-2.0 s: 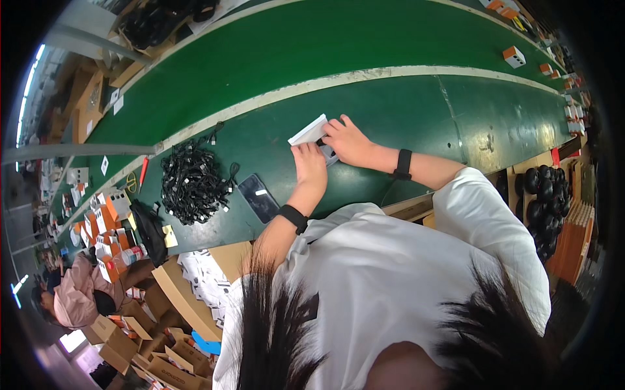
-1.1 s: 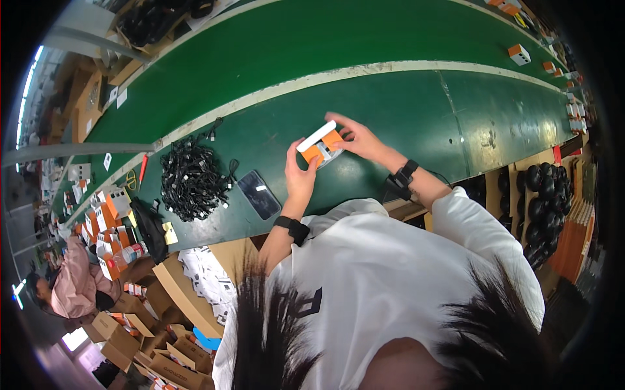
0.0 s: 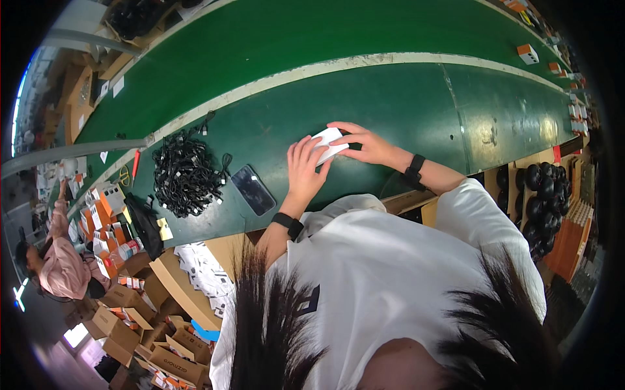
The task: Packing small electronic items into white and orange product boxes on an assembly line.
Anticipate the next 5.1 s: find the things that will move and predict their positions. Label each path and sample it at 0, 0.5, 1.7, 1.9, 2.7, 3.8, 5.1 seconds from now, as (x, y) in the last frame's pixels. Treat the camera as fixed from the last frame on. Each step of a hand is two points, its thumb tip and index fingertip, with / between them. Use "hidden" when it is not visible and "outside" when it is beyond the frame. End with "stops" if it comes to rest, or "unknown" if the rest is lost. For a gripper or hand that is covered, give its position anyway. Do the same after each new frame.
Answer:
white and orange product box: (328, 144) (330, 146) (329, 28) (340, 18) (382, 14) stops
white paper leaflet: (103, 156) (103, 156) (103, 156) (103, 156) (103, 156) (113, 131) (118, 122)
white paper leaflet: (118, 86) (118, 86) (118, 86) (118, 86) (118, 86) (118, 86) (143, 64)
left hand: (328, 159)/(325, 149) (329, 163)/(328, 144) (264, 193)/(260, 187) (264, 228)/(261, 223) (134, 152)/(136, 154) (134, 126)/(122, 137) (138, 126)/(132, 130)
right hand: (342, 153)/(333, 145) (343, 155)/(333, 147) (337, 32)/(338, 8) (351, 23)/(350, 5) (236, 114)/(230, 111) (151, 68)/(152, 51) (158, 63)/(163, 56)

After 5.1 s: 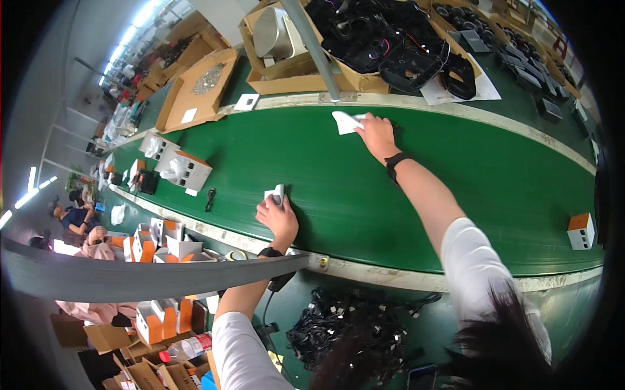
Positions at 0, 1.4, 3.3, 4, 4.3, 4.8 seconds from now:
white paper leaflet: (274, 196) outside hidden hidden hidden hidden
white paper leaflet: (348, 122) outside hidden hidden hidden hidden
left hand: (284, 198)/(270, 195) outside unknown
right hand: (355, 128)/(364, 123) outside (474, 382)/(474, 372) (468, 388)/(466, 380) (465, 386)/(463, 379) (462, 383)/(460, 377)

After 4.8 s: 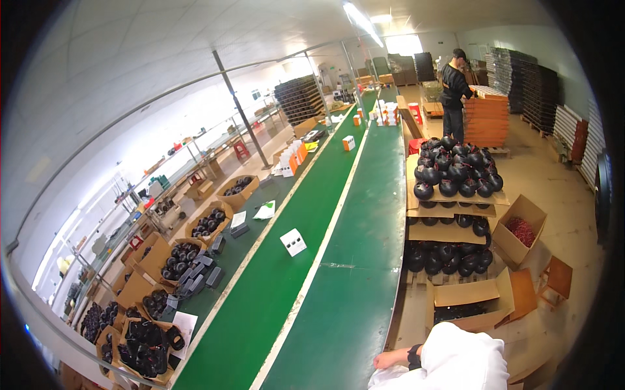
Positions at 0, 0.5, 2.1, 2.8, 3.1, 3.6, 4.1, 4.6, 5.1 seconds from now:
white and orange product box: outside outside outside outside outside outside outside (274, 389) outside
bundled black cable: hidden hidden (372, 355) (349, 367) (350, 368) (357, 368) (356, 366) outside (302, 383)
right hand: (377, 368)/(375, 369) (379, 369)/(378, 370) (375, 356)/(367, 353) (353, 369)/(346, 366) (353, 371)/(345, 368) (361, 370)/(352, 367) (360, 367)/(351, 365) outside (308, 382)/(300, 380)

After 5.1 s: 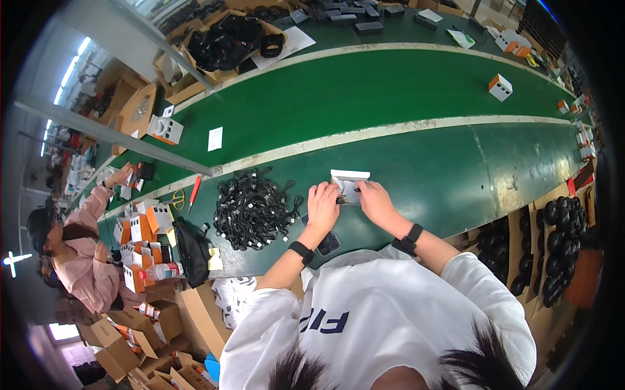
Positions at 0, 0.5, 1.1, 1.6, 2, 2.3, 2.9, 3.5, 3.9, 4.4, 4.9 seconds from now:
bundled black cable: hidden hidden hidden hidden hidden (322, 186) (330, 192) (327, 206) (325, 196) (320, 186) (315, 194)
left hand: (335, 200)/(336, 193) (340, 208)/(341, 199) (346, 206)/(344, 195) (351, 206)/(346, 191) (346, 205)/(346, 196) (339, 190)/(326, 180) (342, 196)/(334, 181) (340, 205)/(327, 203) (341, 196)/(329, 185) (339, 187)/(330, 180) (331, 194)/(322, 193)
right hand: (361, 194)/(359, 184) (343, 182)/(341, 176) (362, 194)/(353, 184) (362, 195)/(352, 184) (355, 197)/(356, 190) (354, 196)/(367, 171) (357, 196)/(360, 174) (359, 198)/(359, 182) (358, 193)/(353, 178) (356, 190)/(351, 177) (356, 201)/(350, 190)

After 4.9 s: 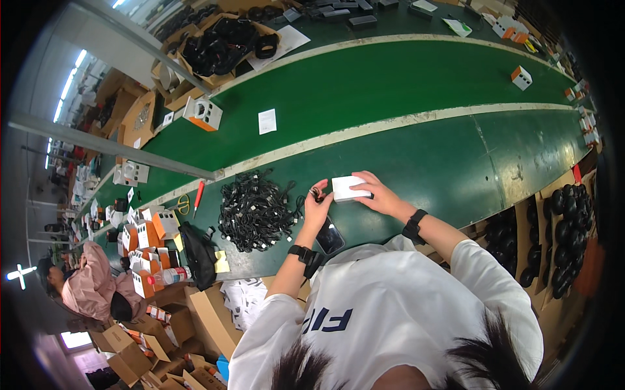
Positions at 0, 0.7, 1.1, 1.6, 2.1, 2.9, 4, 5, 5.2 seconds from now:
white and orange product box: (351, 188) (350, 189) (350, 188) (380, 97) (398, 70) (425, 70) stops
white and orange product box: (202, 113) (202, 113) (202, 113) (202, 113) (202, 113) (202, 113) (236, 89) (317, 160) (323, 195)
white paper leaflet: (267, 121) (267, 121) (267, 121) (267, 121) (303, 74) (238, 305) hidden hidden hidden
bundled black cable: (317, 194) (335, 204) (315, 182) (294, 160) (279, 131) hidden (369, 146) (347, 171) (341, 187)
left hand: (333, 194)/(324, 194) (347, 203)/(338, 196) (343, 209)/(339, 212) (304, 158)/(295, 154) (292, 134)/(274, 131) (251, 313)/(245, 317) (242, 101)/(236, 115) (314, 176)/(317, 177) (324, 200)/(327, 202)
right hand: (358, 200)/(352, 189) (362, 201)/(356, 195) (364, 206)/(356, 194) (388, 105)/(382, 84) (405, 92)/(398, 77) (369, 178)/(365, 170) (370, 152)/(368, 149) (352, 181)/(350, 179) (352, 199)/(350, 192)

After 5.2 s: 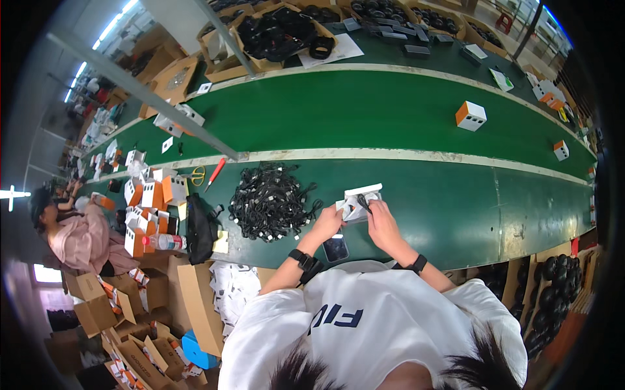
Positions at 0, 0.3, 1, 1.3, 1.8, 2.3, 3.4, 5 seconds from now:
white and orange product box: (359, 206) (366, 209) (367, 200) (363, 200) (365, 202) (367, 206) (368, 214) (461, 126)
white and orange product box: (187, 119) (187, 119) (187, 119) (187, 119) (187, 119) (187, 119) (187, 119) (226, 106)
left hand: (342, 210)/(343, 213) (358, 214)/(351, 203) (360, 200)/(357, 194) (355, 207)/(355, 198) (357, 208)/(360, 202) (362, 211)/(362, 202) (367, 221)/(366, 202) (240, 119)/(215, 123)
right hand: (370, 217)/(370, 209) (369, 211)/(367, 206) (377, 200)/(375, 194) (371, 199)/(370, 192) (372, 202)/(371, 202) (375, 211)/(376, 200) (383, 214)/(378, 203) (470, 137)/(475, 125)

